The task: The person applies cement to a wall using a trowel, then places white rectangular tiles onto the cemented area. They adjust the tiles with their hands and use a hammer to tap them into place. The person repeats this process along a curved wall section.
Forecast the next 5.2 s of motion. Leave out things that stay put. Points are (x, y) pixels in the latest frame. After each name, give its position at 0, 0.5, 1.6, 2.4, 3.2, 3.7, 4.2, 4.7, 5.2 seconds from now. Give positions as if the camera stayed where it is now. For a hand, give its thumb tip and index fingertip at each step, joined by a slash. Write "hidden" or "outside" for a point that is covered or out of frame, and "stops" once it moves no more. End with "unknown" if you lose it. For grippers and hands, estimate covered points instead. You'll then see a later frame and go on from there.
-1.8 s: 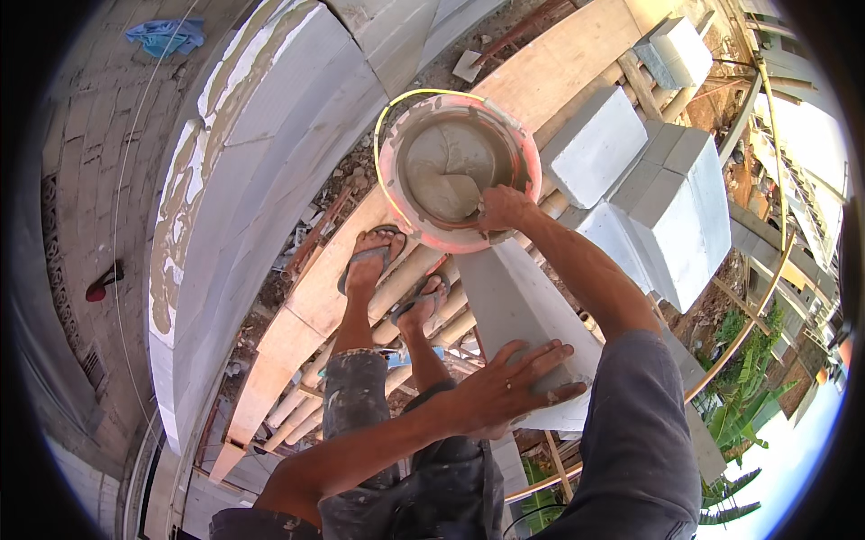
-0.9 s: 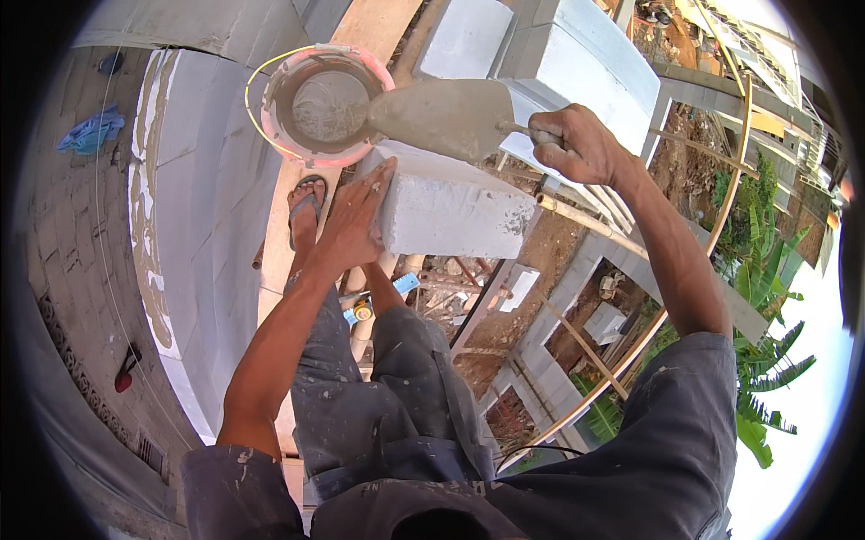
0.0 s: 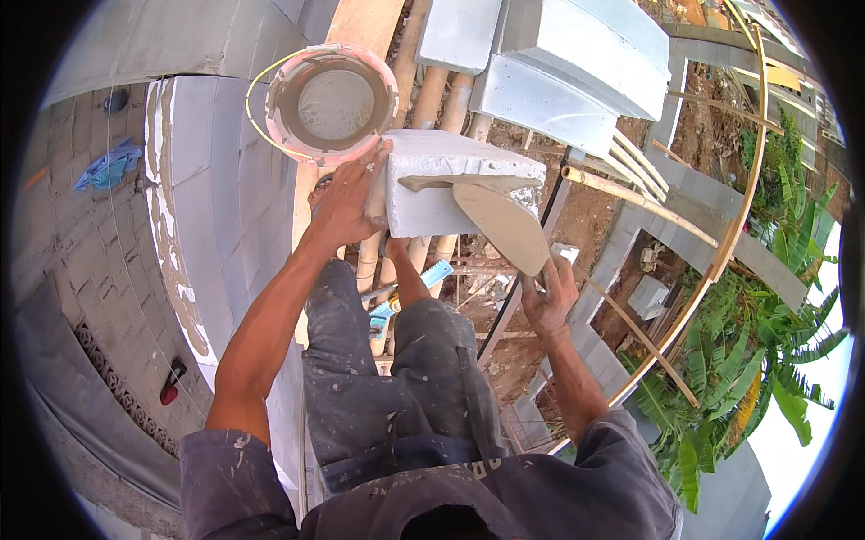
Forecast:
metal trowel with wooden handle: (511, 236) (467, 314) (378, 79) (527, 212) (583, 184) (353, 91) stops
large white rectangular block: (457, 185) (459, 181) (449, 175) (458, 185) (454, 183) (452, 180) (478, 182) (457, 160) (471, 183)
left hand: (380, 218)/(386, 143) (379, 222)/(390, 144) (411, 215)/(416, 146) (388, 209)/(380, 139) (394, 209)/(377, 140) (411, 208)/(406, 142) (477, 218)/(480, 162) (550, 191)/(529, 149) (477, 264)/(482, 237)
right hand: (526, 268)/(539, 251) (462, 342)/(468, 322) (416, 80)/(422, 73) (596, 263)/(597, 242) (588, 225)/(594, 203) (384, 88)/(376, 81) (414, 193)/(428, 156) (467, 198)/(437, 146) (513, 221)/(476, 172)

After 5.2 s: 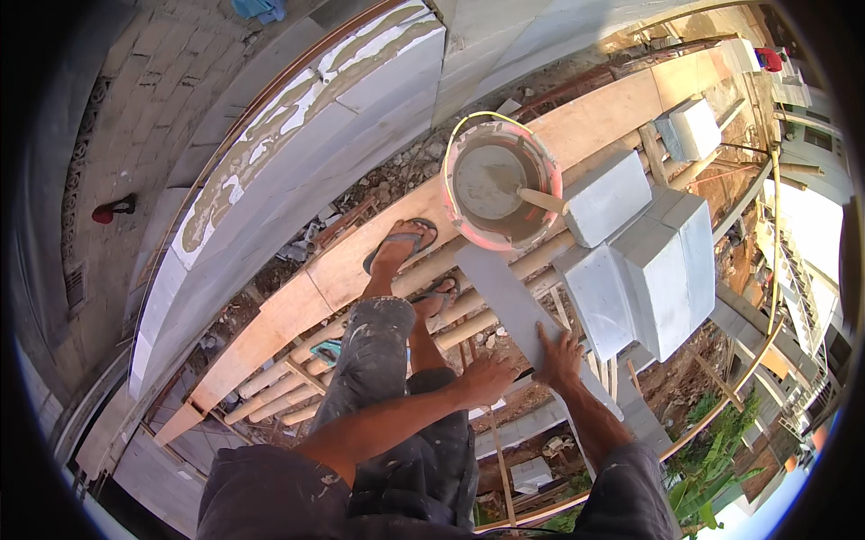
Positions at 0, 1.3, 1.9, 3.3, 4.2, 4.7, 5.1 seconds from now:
large white rectangular block: (534, 331) (77, 166) (242, 102) (322, 112) (343, 76) (278, 122) (280, 98)

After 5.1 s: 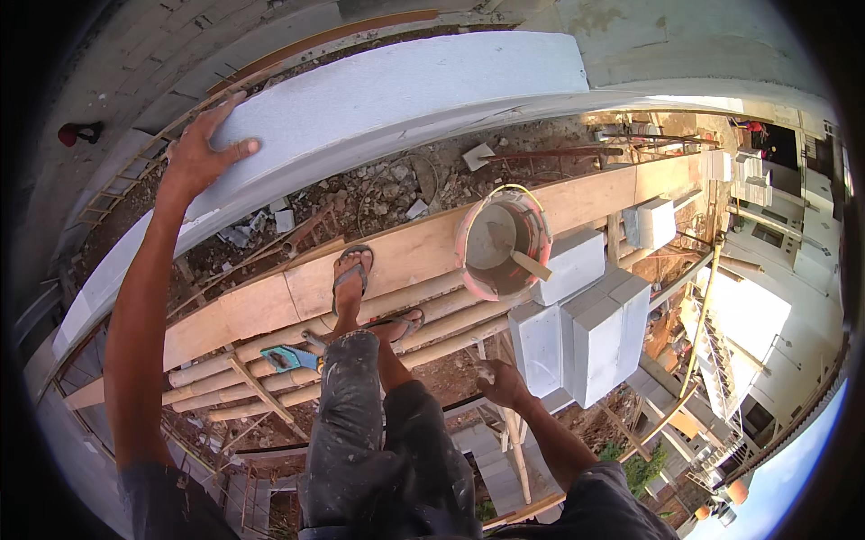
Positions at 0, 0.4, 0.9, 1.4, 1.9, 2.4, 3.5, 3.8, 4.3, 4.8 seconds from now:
large white rectangular block: (385, 108) (379, 116) (412, 95) stops
metal claw hammer: (314, 339) (314, 339) (314, 339) (332, 352) (424, 399) (522, 194) (534, 193) (526, 272) (658, 176) outside
left hand: (263, 146)/(243, 95) (249, 135)/(232, 89) (179, 59)/(181, 13) (149, 55)/(141, 32) (352, 58)/(354, 10) (420, 89)/(415, 47) (426, 97)/(424, 56) (431, 96)/(429, 54) (445, 91)/(443, 51) (458, 80)/(453, 53)
right hand: (481, 379)/(479, 361) (459, 386)/(456, 382) (400, 333)/(397, 336) (421, 318)/(415, 323) (430, 400)/(425, 404) (528, 193)/(513, 185) (521, 201)/(501, 213) (484, 301)/(487, 315) (593, 230)/(587, 237) outside

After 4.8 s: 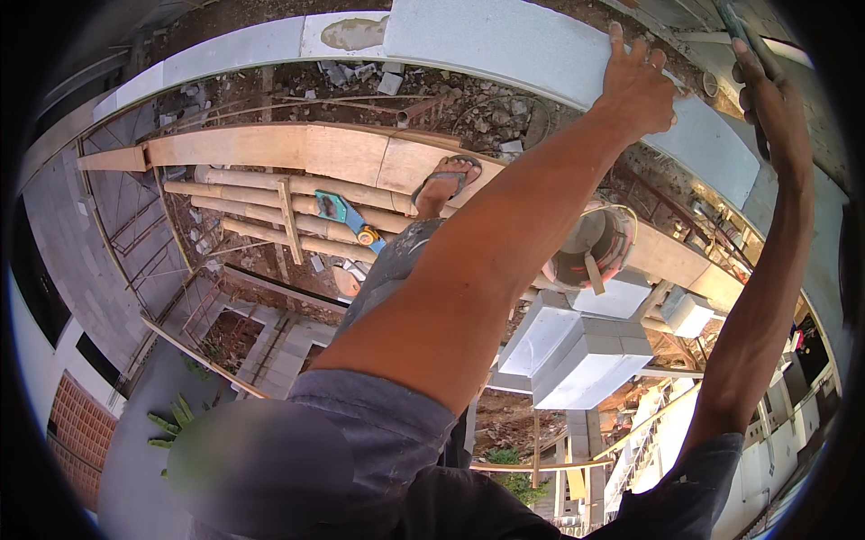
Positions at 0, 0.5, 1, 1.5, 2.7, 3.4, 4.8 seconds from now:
metal claw hammer: (741, 47) outside (328, 13) hidden hidden (459, 117) (600, 298)
left hand: (664, 117)/(672, 93) (672, 125)/(684, 104) (690, 103)/(688, 101) (699, 113)/(688, 116) (680, 139)/(690, 105) (667, 152)/(679, 115) (591, 138)/(610, 117)
right hand: (726, 51)/(727, 58) outside outside outside (711, 199)/(714, 225) (472, 157)/(456, 159) (538, 361)/(544, 366)

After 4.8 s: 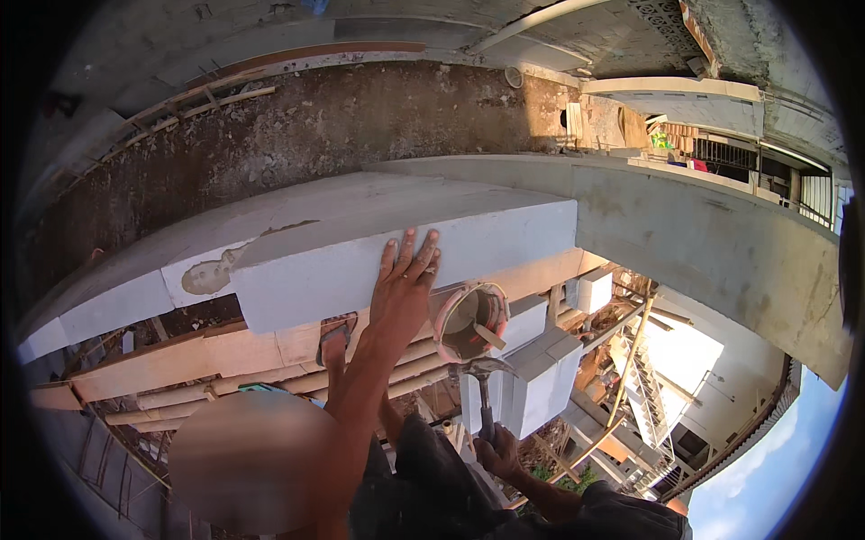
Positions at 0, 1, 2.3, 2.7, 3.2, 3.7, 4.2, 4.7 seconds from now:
metal claw hammer: (485, 402) (508, 374) (478, 362) (426, 325) (437, 308) (438, 302) (441, 300) (505, 279)
left hand: (425, 282)/(432, 253) (427, 275)/(437, 242) (280, 290)/(235, 260) (279, 293)/(236, 263) (281, 292)/(236, 261) (280, 293)/(237, 264) (399, 296)/(390, 254) (403, 293)/(385, 254)
right hand: (477, 441)/(484, 440) (489, 399)/(507, 395) (467, 397)/(469, 390) (417, 361)/(423, 353) (434, 349)/(436, 346) (433, 339)/(435, 342) (431, 338)/(438, 337) (485, 311)/(473, 321)

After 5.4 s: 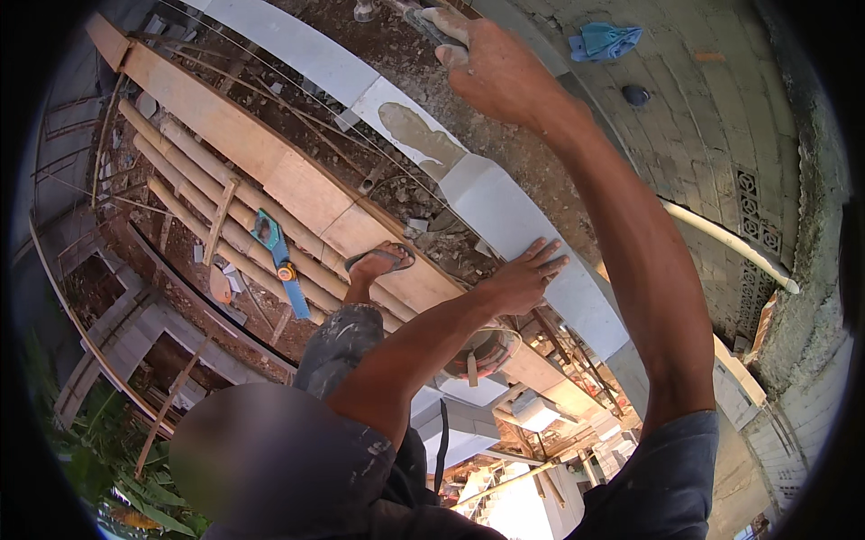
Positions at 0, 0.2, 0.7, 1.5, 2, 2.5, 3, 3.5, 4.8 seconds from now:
metal claw hammer: (419, 22) (431, 99) (391, 47) (526, 422) (384, 428) (374, 421) (363, 414) (375, 407) (366, 396)
left hand: (542, 303)/(546, 280) (547, 306)/(547, 286) (539, 305)/(539, 280) (458, 139)/(444, 119) (461, 172)/(439, 136) (486, 243)/(505, 222) (479, 261)/(501, 227) (478, 262)/(500, 227) (479, 248)/(499, 218)
right hand: (459, 80)/(448, 48) (482, 138)/(467, 118) (440, 97)/(426, 80) (519, 412)/(509, 429) (380, 423)/(384, 420) (357, 435)/(356, 435) (349, 429)/(352, 427) (363, 423)/(362, 420) (355, 405)/(356, 402)

